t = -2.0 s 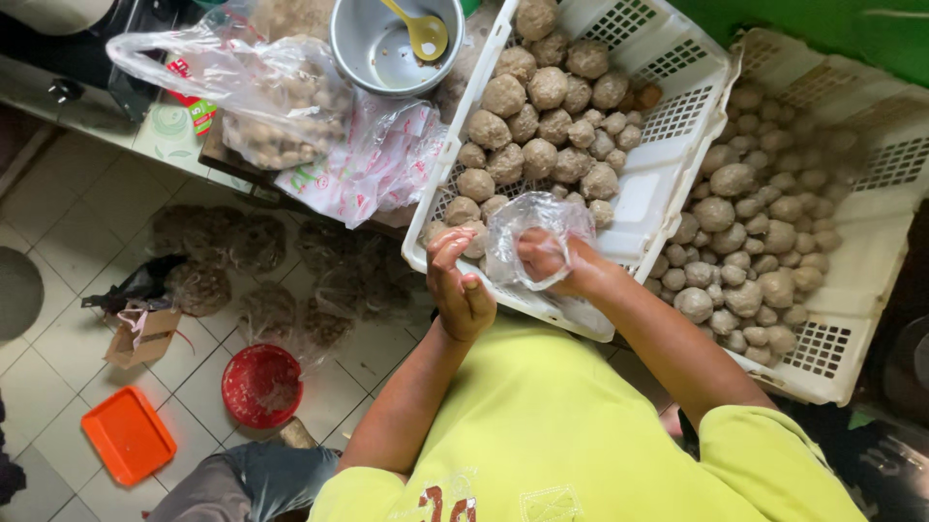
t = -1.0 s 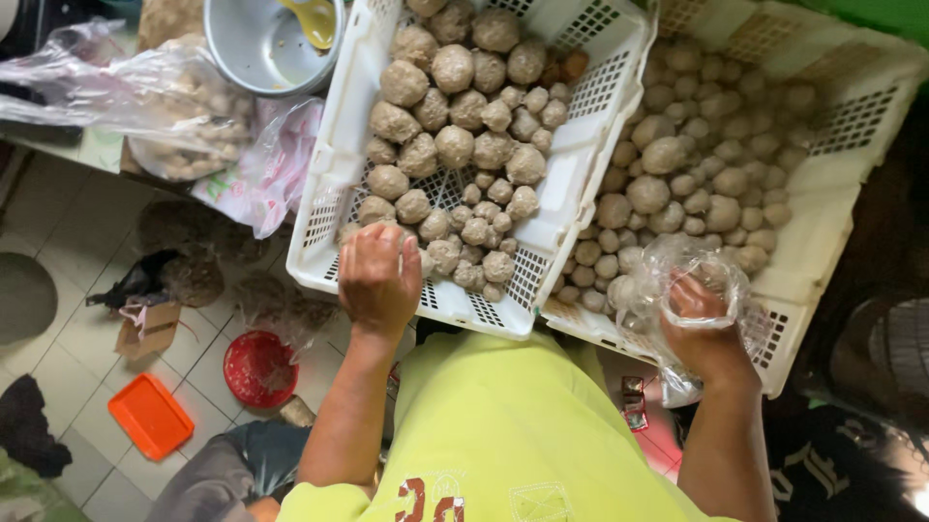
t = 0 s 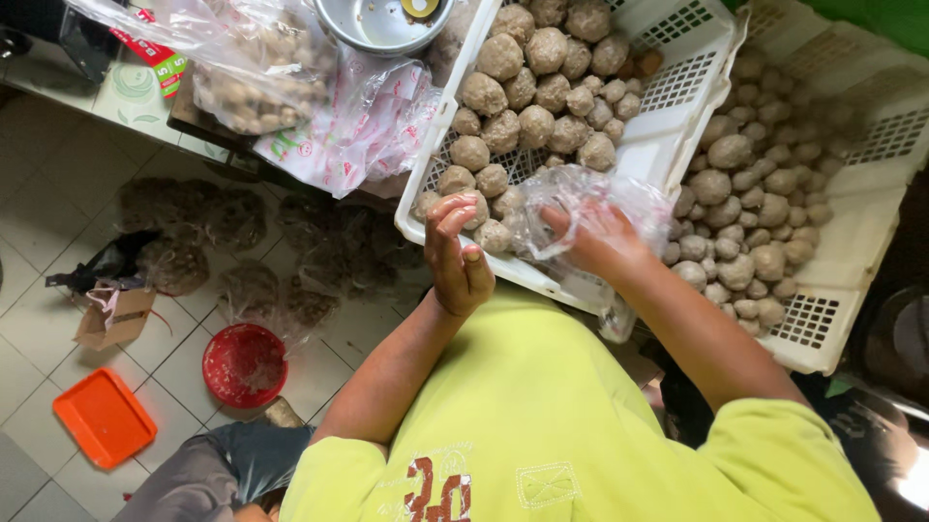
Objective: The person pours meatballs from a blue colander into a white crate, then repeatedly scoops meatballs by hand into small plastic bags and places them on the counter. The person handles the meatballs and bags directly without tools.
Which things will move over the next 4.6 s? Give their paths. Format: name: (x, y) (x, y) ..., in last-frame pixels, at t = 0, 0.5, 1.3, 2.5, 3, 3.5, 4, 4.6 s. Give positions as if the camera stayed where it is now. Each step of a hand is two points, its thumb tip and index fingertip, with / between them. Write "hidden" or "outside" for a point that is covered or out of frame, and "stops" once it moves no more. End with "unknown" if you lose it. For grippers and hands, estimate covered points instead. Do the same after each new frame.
crumpled clear plastic bag: (592, 218) (621, 183) (732, 209) (667, 253) stops
left hand: (475, 242)/(475, 208) (493, 238)/(485, 207) (523, 224)/(504, 208) (522, 226)/(506, 213) (494, 218)/(486, 211) (369, 160)/(364, 142) (380, 129)/(381, 133) (356, 105)/(356, 111)
right hand: (552, 228)/(546, 205) (588, 191)/(584, 184) (727, 194)/(749, 174) (715, 321)/(724, 287) (642, 275)/(646, 255) (711, 258)/(725, 252) (730, 262)/(752, 262) (705, 253)/(721, 253)

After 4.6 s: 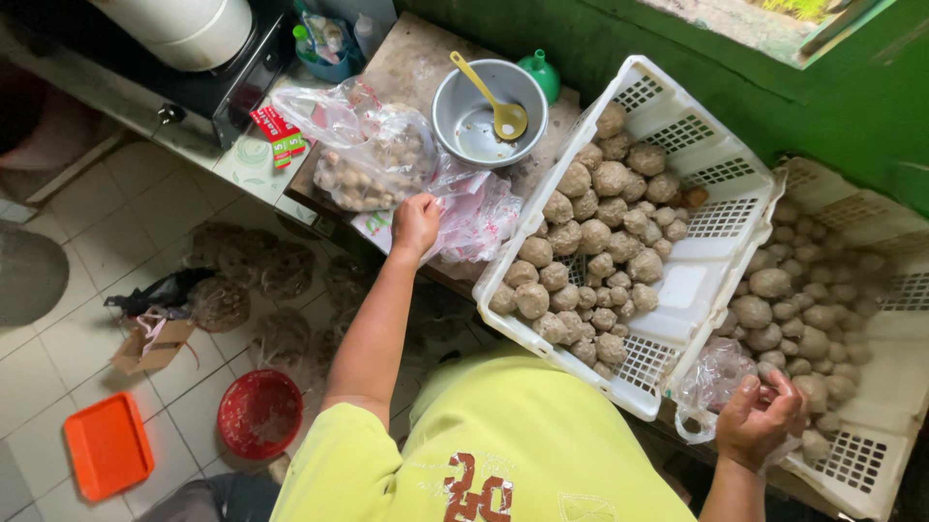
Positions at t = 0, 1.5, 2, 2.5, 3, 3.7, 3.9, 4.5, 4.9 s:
white plastic bag with red print: hidden (471, 235) (472, 233) (494, 211) (621, 328) (704, 353) (698, 345) (545, 365) (414, 371)
left hand: (442, 200)/(439, 204) (451, 214)/(445, 203) (453, 213)/(452, 205) (451, 224)/(443, 200) (538, 368)/(547, 308) (529, 356)/(609, 314) (538, 362)/(600, 360) (498, 411)/(501, 407) (412, 406)/(418, 412)
right hand: (750, 377)/(765, 380) (455, 191)/(454, 196) (460, 196)/(464, 202) (569, 203)/(571, 213) (754, 444)/(769, 417) (825, 363)/(811, 353) (832, 348)/(820, 318) (666, 357)/(658, 337) (515, 375)/(557, 352)

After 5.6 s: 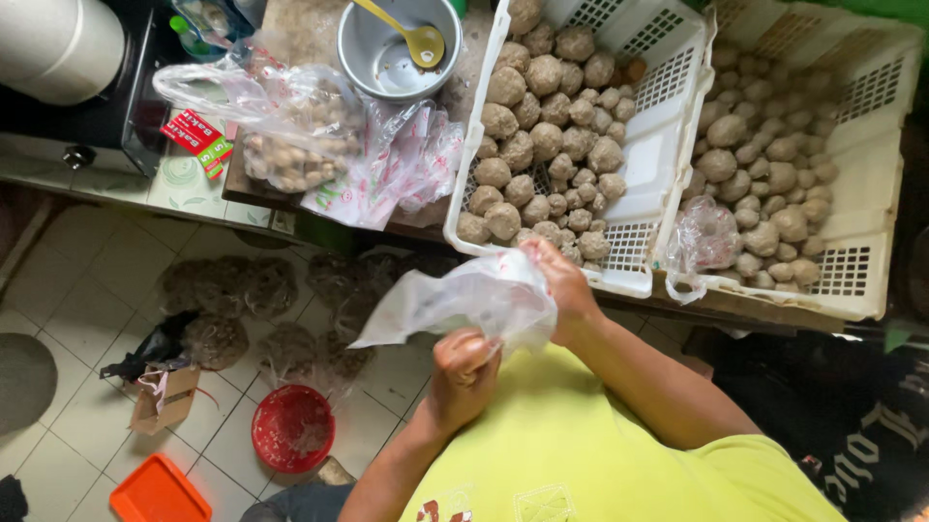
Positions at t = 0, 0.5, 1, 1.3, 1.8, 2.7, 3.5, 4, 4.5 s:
white plastic bag with red print: (467, 302) (483, 271) (466, 310) (448, 322) (389, 335) (393, 308) (431, 325) (410, 320) (386, 257)
left hand: (489, 339)/(471, 359) (523, 301)/(497, 270) (436, 341)/(435, 320) (483, 361)/(481, 348) (428, 364)/(427, 357) (416, 326)/(398, 311) (461, 325)/(445, 314) (454, 324)/(434, 310) (490, 298)/(483, 274)
right hand: (534, 259)/(524, 257) (544, 259)/(541, 258) (489, 287)/(479, 278) (437, 283)/(424, 264) (436, 345)/(420, 338) (637, 256)/(642, 247) (540, 205)/(524, 200) (545, 187)/(526, 188) (549, 187)/(527, 181)

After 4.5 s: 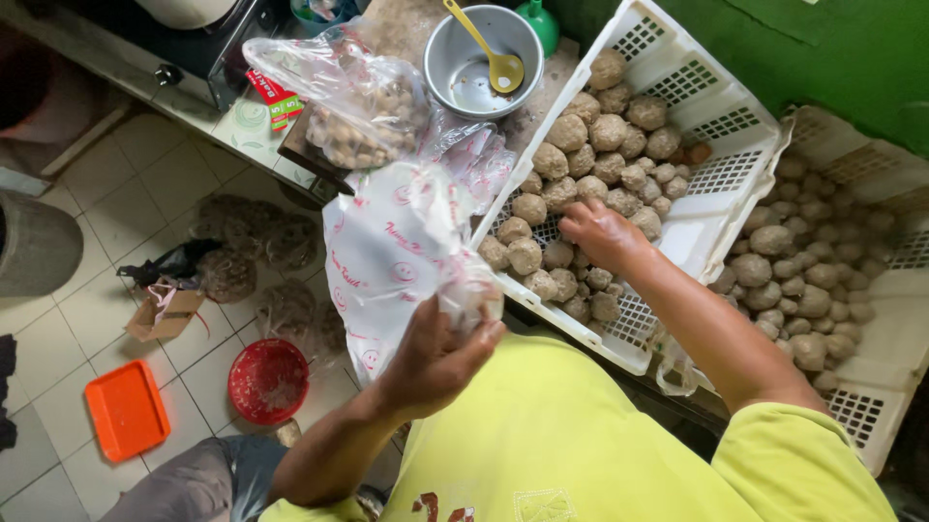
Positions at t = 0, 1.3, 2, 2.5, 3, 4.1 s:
white plastic bag with red print: (406, 261) (643, 237) (622, 237) (637, 220) (634, 199) (620, 195)
left hand: (491, 333)/(492, 307) (589, 231)/(591, 220) (577, 188)/(591, 185) (580, 182)/(582, 198) (604, 208)/(609, 194) (578, 191)/(592, 183)
right hand: (586, 240)/(567, 228) (706, 246)/(696, 229) (628, 319)/(618, 305) (650, 241)/(659, 238) (517, 279)/(518, 264) (551, 299)/(525, 288)

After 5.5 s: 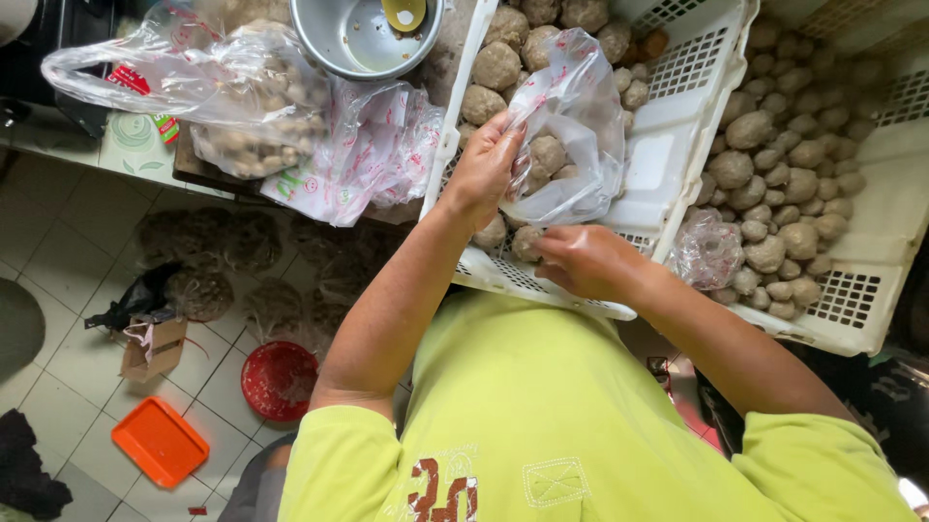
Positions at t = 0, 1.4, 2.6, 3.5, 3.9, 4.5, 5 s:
white plastic bag with red print: (569, 130) (565, 124) (555, 119) (562, 117) (571, 130) (587, 154) (563, 159)
large meatball: hidden hidden hidden (547, 240) (554, 156) hidden hidden
left hand: (523, 130)/(539, 119) (516, 108)/(531, 95) (513, 109)/(530, 95) (522, 104)/(538, 89) (539, 132)/(561, 125) (521, 119)/(541, 111) (518, 110)/(539, 90)
right hand: (549, 263)/(541, 238) (468, 230)/(458, 215) (555, 162)/(563, 141) (563, 247)/(521, 212) (560, 137)/(546, 117) (646, 178)/(680, 139) (484, 241)/(461, 222)

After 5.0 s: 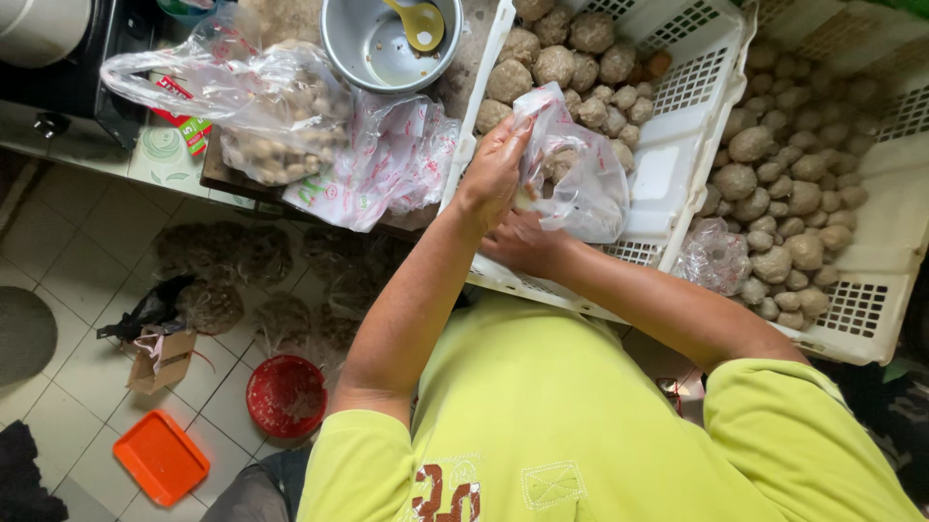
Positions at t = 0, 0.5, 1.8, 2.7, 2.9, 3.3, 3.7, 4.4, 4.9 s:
white plastic bag with red print: (570, 171) (573, 170) (561, 199) (611, 176) (595, 164) (528, 181) (452, 193) (517, 191) (522, 208)
large meatball: hidden hidden hidden hidden hidden hidden hidden (645, 166) (527, 234)
left hand: (528, 125)/(548, 107) (541, 131)/(563, 118) (562, 152)/(583, 154) (533, 152)/(554, 158) (527, 139)/(560, 135) (409, 146)/(461, 128) (342, 194)/(381, 174) (532, 206)/(571, 195) (497, 233)/(526, 228)
right hand: (493, 252)/(472, 232) (535, 256)/(503, 243) (595, 162)/(565, 148) (665, 176)/(742, 115) (677, 143)/(701, 111) (661, 152)/(664, 125) (535, 243)/(517, 208) (634, 188)/(623, 160) (517, 254)/(499, 233)

